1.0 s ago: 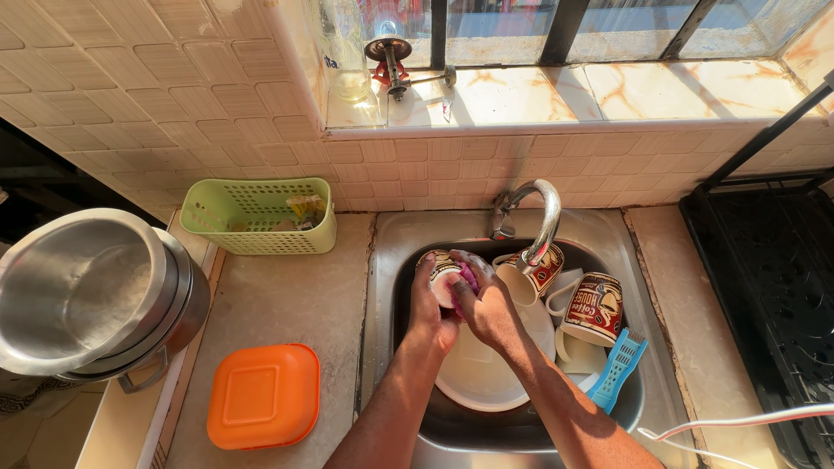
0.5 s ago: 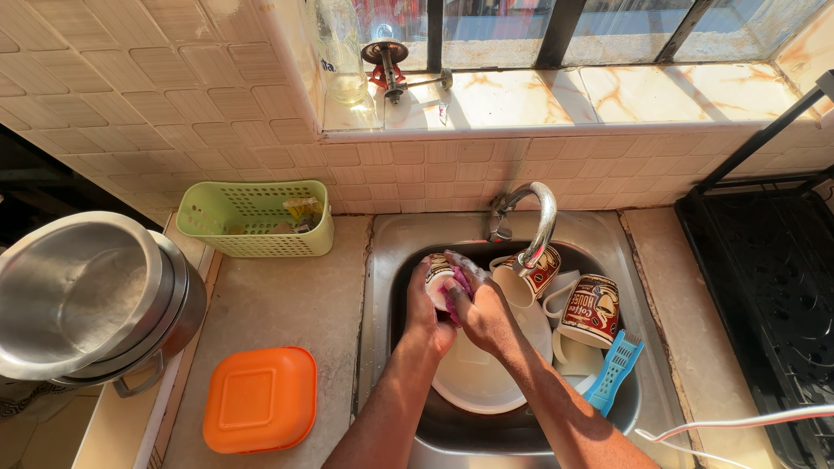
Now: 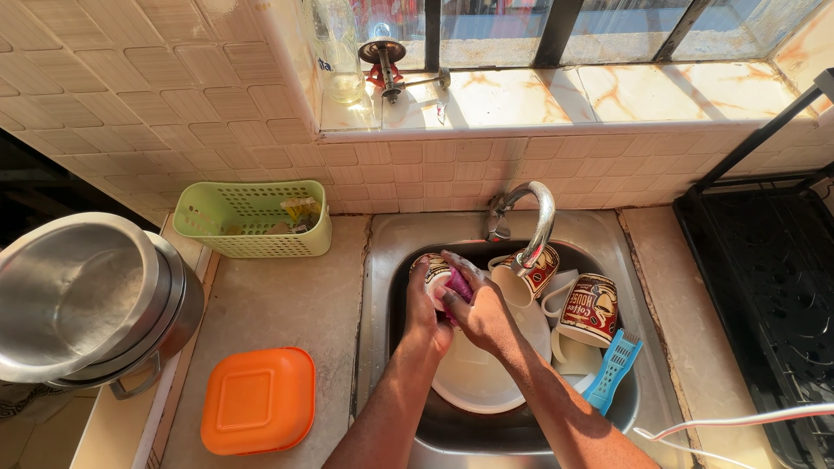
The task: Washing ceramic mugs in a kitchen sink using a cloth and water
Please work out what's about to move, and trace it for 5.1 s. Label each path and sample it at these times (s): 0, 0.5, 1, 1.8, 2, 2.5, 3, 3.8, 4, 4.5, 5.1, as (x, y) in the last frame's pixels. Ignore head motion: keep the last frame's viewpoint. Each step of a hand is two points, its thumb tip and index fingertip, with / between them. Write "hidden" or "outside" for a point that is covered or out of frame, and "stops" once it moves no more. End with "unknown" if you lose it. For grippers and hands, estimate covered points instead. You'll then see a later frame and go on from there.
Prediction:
left hand: (429, 255)/(457, 273) (424, 261)/(453, 271) (422, 261)/(447, 267) (425, 262)/(447, 268) (426, 254)/(446, 262) (423, 255)/(419, 279) (423, 253)/(451, 257) (441, 252)/(453, 263) (436, 259)/(458, 267) (432, 259)/(456, 267) (441, 247)/(438, 268)
right hand: (437, 287)/(443, 252) (426, 294)/(434, 247) (434, 285)/(434, 256) (443, 280)/(438, 257) (454, 277)/(440, 261) (452, 275)/(445, 246) (449, 292)/(442, 252) (435, 286)/(439, 259) (437, 296)/(442, 260) (451, 278)/(447, 262) (431, 304)/(437, 262)

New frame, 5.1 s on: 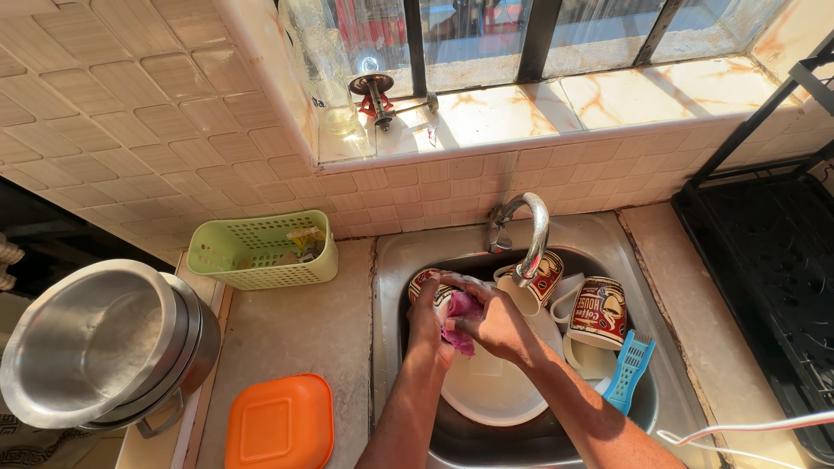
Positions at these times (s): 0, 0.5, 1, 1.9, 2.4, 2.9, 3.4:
brown and cream patterned ceramic mug: (431, 290) (436, 292) (440, 293) (442, 291) (436, 291) (452, 296) (449, 294)
purple dishcloth: (460, 317) (462, 315) (469, 310) (464, 317) (489, 285) (486, 275) (462, 288)
left hand: (442, 266)/(442, 285) (434, 270)/(455, 288) (436, 267)/(454, 294) (434, 267)/(451, 271) (427, 271)/(433, 279) (449, 264)/(450, 272) (453, 267)/(447, 271)
right hand: (437, 323)/(440, 280) (452, 302)/(449, 284) (453, 302)/(464, 301) (443, 323)/(442, 315) (472, 266)/(478, 287) (477, 280)/(481, 285) (461, 288)/(466, 269)

